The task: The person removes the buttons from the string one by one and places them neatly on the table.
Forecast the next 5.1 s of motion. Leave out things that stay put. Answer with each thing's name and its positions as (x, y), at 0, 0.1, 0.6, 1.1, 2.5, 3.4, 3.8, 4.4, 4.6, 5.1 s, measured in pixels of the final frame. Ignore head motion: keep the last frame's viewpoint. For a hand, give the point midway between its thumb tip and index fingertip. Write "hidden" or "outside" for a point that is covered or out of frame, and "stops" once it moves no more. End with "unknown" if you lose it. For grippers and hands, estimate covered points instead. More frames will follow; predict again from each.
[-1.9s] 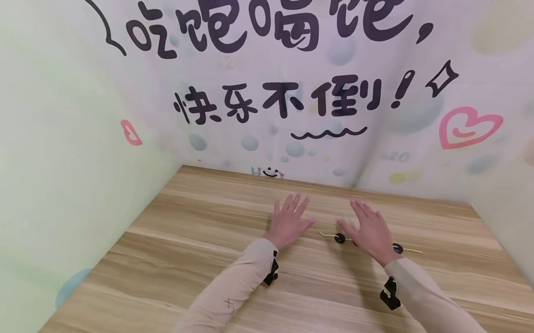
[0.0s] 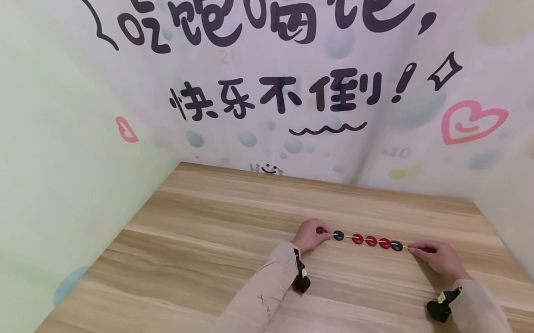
yellow string: (366, 240) (366, 240) (363, 243) (359, 245) (303, 237) (303, 236) (298, 234) (281, 228) (282, 225) (283, 224)
dark blue button: (338, 236) (338, 236) (336, 237) (332, 236) (279, 225) (279, 225) (280, 225) (279, 224) (280, 222) (284, 220)
red button: (358, 239) (357, 239) (357, 239) (352, 239) (298, 229) stops
red button: (371, 240) (371, 241) (370, 241) (366, 241) (311, 232) stops
red button: (385, 243) (385, 244) (385, 243) (381, 244) (324, 234) (320, 234) (320, 234) hidden hidden hidden
dark blue button: (397, 246) (397, 245) (398, 246) (394, 246) (336, 237) stops
left hand: (330, 234) (331, 235) (328, 234) (321, 233) (270, 223) (276, 221) (276, 223) (275, 221) (277, 218) (280, 218)
right hand: (407, 248) (408, 248) (410, 248) (406, 248) (346, 237) (338, 229) (308, 224) (286, 224) stops

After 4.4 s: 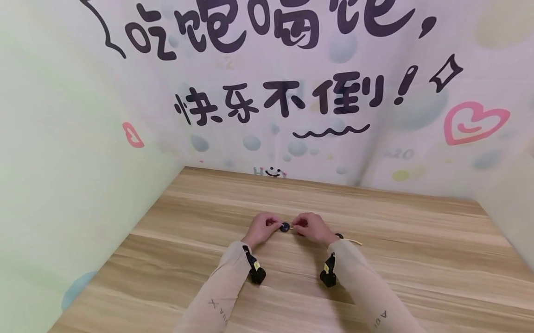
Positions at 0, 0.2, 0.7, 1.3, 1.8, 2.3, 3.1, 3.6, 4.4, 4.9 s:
yellow string: (293, 228) (293, 226) (295, 223) (298, 222) stops
dark blue button: (285, 227) (286, 225) (290, 223) (293, 222) (297, 222) (296, 221) (276, 217) (268, 222) stops
left hand: (281, 224) (282, 220) (285, 220) (288, 218) (295, 223) (298, 220) (279, 217) (271, 223) (279, 219) (298, 223)
right hand: (292, 226) (291, 226) (294, 224) (296, 223) (297, 220) (298, 219) (304, 221) stops

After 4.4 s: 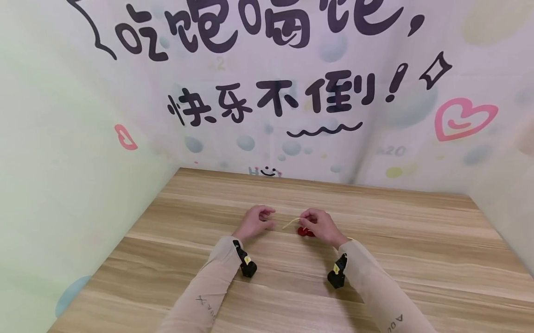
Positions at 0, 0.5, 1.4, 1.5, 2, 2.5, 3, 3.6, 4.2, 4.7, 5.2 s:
left hand: (275, 218) (294, 221) (293, 215) (295, 217) (299, 221) (297, 220) (295, 221) stops
right hand: (298, 221) (297, 221) (298, 222) (298, 222) (301, 221) (305, 230) (304, 230) (304, 228) (305, 234) (306, 228) (303, 227)

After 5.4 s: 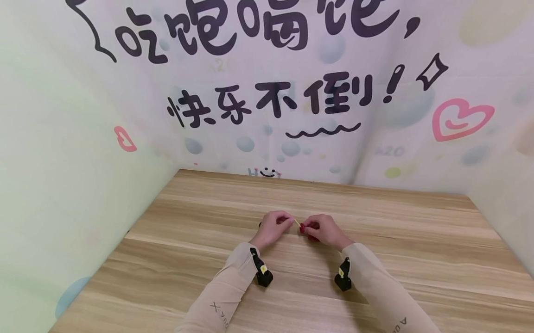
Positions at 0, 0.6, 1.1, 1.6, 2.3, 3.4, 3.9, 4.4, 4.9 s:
red button: (302, 228) (305, 226) (304, 225) (287, 222) (264, 218) (253, 223) stops
left hand: (293, 220) (301, 223) (305, 225) (289, 222) (266, 220) (254, 223) (255, 221) (277, 218) (305, 223)

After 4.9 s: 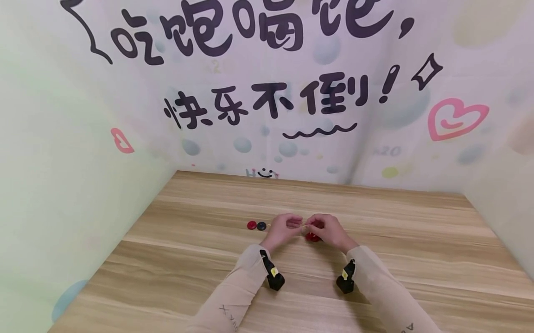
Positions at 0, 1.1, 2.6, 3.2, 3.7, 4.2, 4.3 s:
right hand: (305, 226) (305, 226) (307, 233) stops

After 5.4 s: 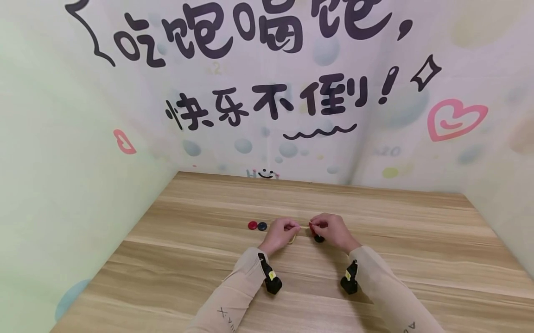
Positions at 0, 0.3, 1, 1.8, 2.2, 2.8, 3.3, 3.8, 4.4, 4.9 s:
yellow string: (305, 228) (304, 226) (304, 226) (300, 233) (300, 236) (305, 223) (301, 223) (293, 223) (295, 232) (295, 232)
red button: (312, 227) (311, 227) (309, 229) (307, 226) (306, 225) (294, 220) (278, 218) (263, 218) (244, 220) (241, 223)
left hand: (299, 228) (299, 226) (300, 225) (306, 225) (305, 225) (295, 220) (280, 218) (264, 219) (246, 221) (243, 224)

